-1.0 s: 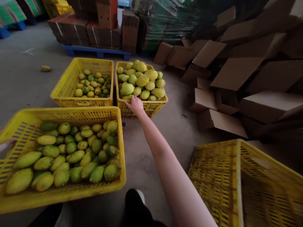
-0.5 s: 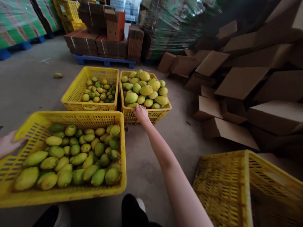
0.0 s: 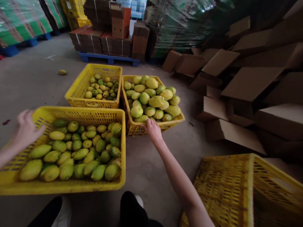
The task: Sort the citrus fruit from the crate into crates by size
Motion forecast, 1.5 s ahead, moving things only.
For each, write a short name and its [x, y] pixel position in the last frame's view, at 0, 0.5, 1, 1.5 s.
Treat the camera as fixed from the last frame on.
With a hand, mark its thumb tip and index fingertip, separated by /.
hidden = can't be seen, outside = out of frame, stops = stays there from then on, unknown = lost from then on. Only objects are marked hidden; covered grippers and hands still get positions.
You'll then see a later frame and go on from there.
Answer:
yellow crate heaped with large citrus: [151, 105] [156, 114] [163, 132] [164, 149]
right hand: [142, 122]/[145, 124] [145, 139]/[147, 141] [152, 168]/[155, 174] [170, 208]/[174, 200]

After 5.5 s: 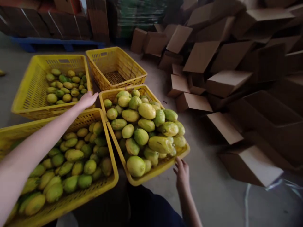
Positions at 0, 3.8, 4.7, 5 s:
yellow crate heaped with large citrus: [143, 133] [175, 121] stops
empty yellow crate: [116, 71] [109, 74] [108, 83] [108, 83]
yellow crate of mixed citrus: [54, 167] [54, 167] [37, 176] [47, 178]
right hand: [177, 155]/[180, 158] [107, 84]/[109, 88] [103, 125]/[105, 120] [110, 129]/[110, 127]

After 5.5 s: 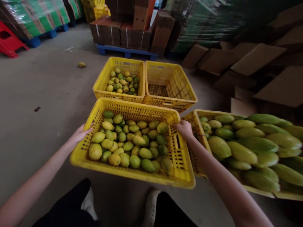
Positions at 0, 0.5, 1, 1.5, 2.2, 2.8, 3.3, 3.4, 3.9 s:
large yellow-green citrus: hidden hidden hidden [141, 123] [160, 123] [154, 116] [151, 120] stops
small light green citrus: hidden hidden hidden hidden hidden [134, 108] [135, 115] [137, 115] [138, 115]
left hand: [97, 127]/[93, 125] [120, 123]/[118, 119] [122, 121]/[119, 114] [142, 111]/[137, 121] [132, 131]/[137, 125] [137, 114]/[136, 105] [141, 122]/[139, 110] [141, 124]/[139, 109] [140, 121]/[139, 112]
right hand: [173, 125]/[174, 126] [147, 124]/[143, 122] [142, 122]/[139, 125] [147, 119]/[143, 120] [164, 115]/[155, 117] [152, 119]/[157, 111] [145, 124]/[154, 116] [145, 123]/[155, 115] [147, 123]/[150, 114]

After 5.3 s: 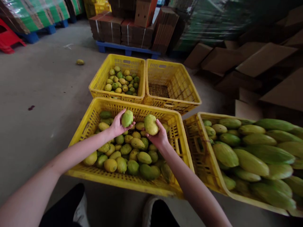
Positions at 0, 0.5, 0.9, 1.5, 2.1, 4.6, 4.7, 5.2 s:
large yellow-green citrus: [151, 125] [147, 124] [149, 124] [152, 124] [162, 128] hidden hidden hidden
small light green citrus: [127, 119] [131, 121] [135, 124] [130, 118] [129, 133] hidden hidden hidden
green citrus: hidden hidden hidden hidden hidden [130, 119] [143, 122] [153, 129]
left hand: [125, 110]/[132, 113] [129, 112]/[135, 116] [135, 133]/[137, 118] [129, 115]/[134, 113] [133, 118]/[139, 121] [115, 108]/[116, 111] [117, 116]/[117, 117] [117, 143]/[119, 138]

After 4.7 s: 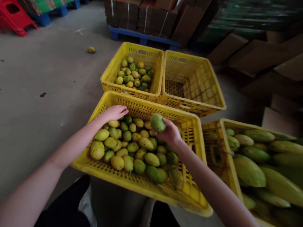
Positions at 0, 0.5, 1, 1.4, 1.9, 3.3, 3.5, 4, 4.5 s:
green citrus: [158, 123] [168, 132] [162, 133] [159, 135] [154, 136] [157, 135] [158, 135] [159, 132] [160, 137]
yellow citrus: hidden hidden hidden [130, 132] [125, 114] [145, 130] [145, 130] [144, 125] [145, 121]
left hand: [128, 112]/[127, 114] [125, 140]/[127, 134] [126, 150]/[124, 143] [134, 132]/[138, 126] [126, 103]/[134, 110] [146, 139]/[148, 127] [144, 139]/[148, 124] [138, 125]/[144, 122] [145, 116]/[151, 117]
right hand: [159, 117]/[156, 119] [162, 132]/[164, 128] [155, 132]/[159, 130] [159, 136]/[158, 131] [154, 137]/[152, 132] [151, 139]/[162, 133] [152, 139]/[162, 132] [162, 129]/[157, 129] [164, 133]/[158, 130]

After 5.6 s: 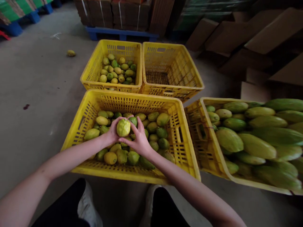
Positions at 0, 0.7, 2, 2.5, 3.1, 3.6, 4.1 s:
green citrus: [133, 122] [125, 113] [124, 116] [123, 119] [123, 117] [118, 115] [124, 124]
yellow citrus: [124, 127] [149, 118] [145, 123] [145, 126] [144, 126] [135, 110] hidden
left hand: [126, 118]/[132, 116] [130, 121]/[126, 108] [123, 108]/[128, 110] [122, 111]/[131, 110] [120, 110]/[131, 111] [115, 110]/[122, 110] [122, 117]/[128, 120]
right hand: [120, 138]/[126, 121] [140, 123]/[148, 113] [144, 118]/[144, 118] [147, 117]/[142, 118] [146, 114]/[138, 117] [133, 99]/[134, 102] [152, 114]/[154, 113]

